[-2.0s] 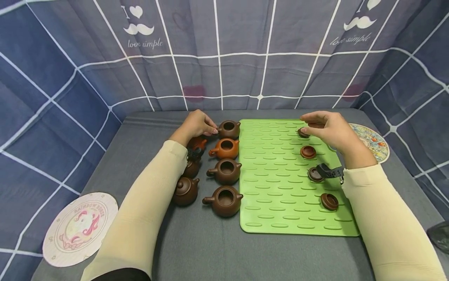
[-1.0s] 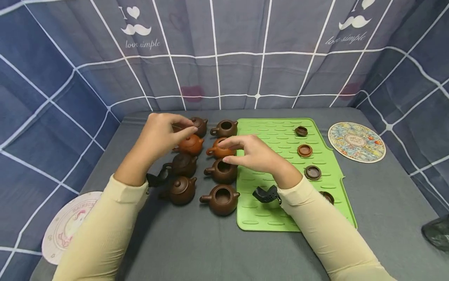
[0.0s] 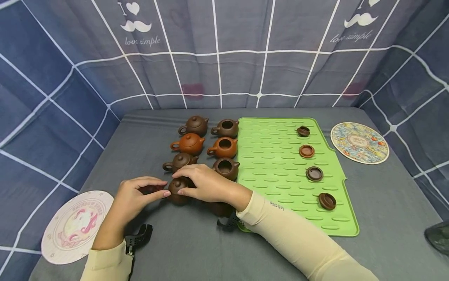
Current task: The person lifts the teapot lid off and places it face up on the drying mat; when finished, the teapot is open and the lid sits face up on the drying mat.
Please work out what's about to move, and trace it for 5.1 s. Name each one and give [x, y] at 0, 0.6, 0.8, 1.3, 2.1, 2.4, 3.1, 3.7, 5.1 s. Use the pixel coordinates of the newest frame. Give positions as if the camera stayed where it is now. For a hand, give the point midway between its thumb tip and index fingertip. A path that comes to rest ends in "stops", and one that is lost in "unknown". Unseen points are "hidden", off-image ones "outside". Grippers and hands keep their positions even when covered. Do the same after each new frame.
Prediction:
brown clay teapot lid: [177, 186] [177, 185] [177, 185] [176, 186] [176, 186] [175, 187] [245, 170] [272, 190] [274, 200]
right hand: [172, 186] [172, 186] [171, 186] [171, 185] [171, 183] [171, 184] [245, 168] [266, 193] [271, 203]

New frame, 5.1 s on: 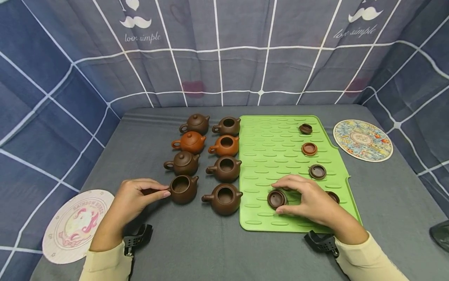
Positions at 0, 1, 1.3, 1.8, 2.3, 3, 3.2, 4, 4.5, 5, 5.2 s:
brown clay teapot lid: [183, 158] [183, 158] [183, 158] [183, 158] [183, 158] [181, 159] [180, 159] [169, 150] [223, 136] [278, 154] [276, 161]
left hand: [165, 193] [157, 160] [160, 150] [168, 158] [169, 163] stops
right hand: [274, 201] [256, 170] [228, 161] [188, 149] [175, 155] [175, 158] [175, 158] [165, 146] [221, 130] [272, 156] [271, 163]

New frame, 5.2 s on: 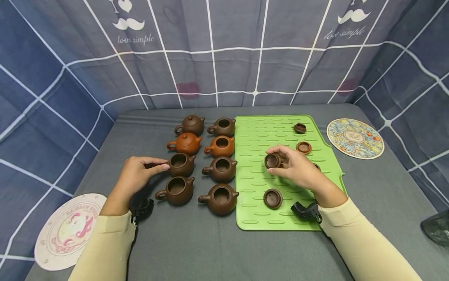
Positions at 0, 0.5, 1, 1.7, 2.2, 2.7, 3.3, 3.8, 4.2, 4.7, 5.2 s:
brown clay teapot lid: [272, 161] [268, 168] stops
left hand: [165, 165] [165, 165] [165, 165] [165, 165] [165, 165] [164, 156] [168, 139] stops
right hand: [266, 162] [263, 171] [262, 172] [264, 172] [264, 167] [245, 146] [190, 136] [178, 136] [178, 137] [177, 136] [187, 130]

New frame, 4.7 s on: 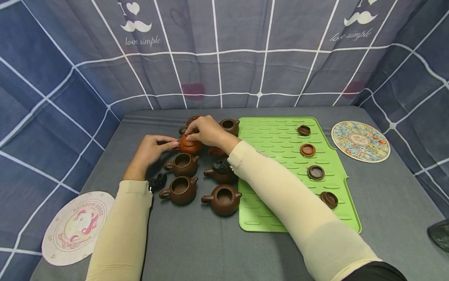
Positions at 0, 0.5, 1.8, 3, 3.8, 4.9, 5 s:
orange clay teapot lid: [189, 140] [195, 134] [264, 138] [268, 148] stops
left hand: [174, 142] [175, 142] [174, 142] [174, 142] [175, 125] [180, 127] [180, 127]
right hand: [182, 137] [191, 130] [261, 140] [263, 141] [225, 121] [190, 119] [190, 118]

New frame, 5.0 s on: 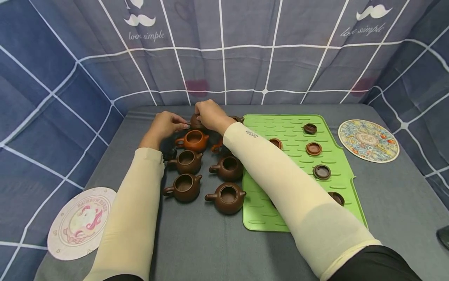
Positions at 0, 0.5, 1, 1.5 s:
brown clay teapot lid: [198, 119] [196, 117] [220, 108] [261, 108]
right hand: [194, 116] [193, 113] [216, 102] [256, 108]

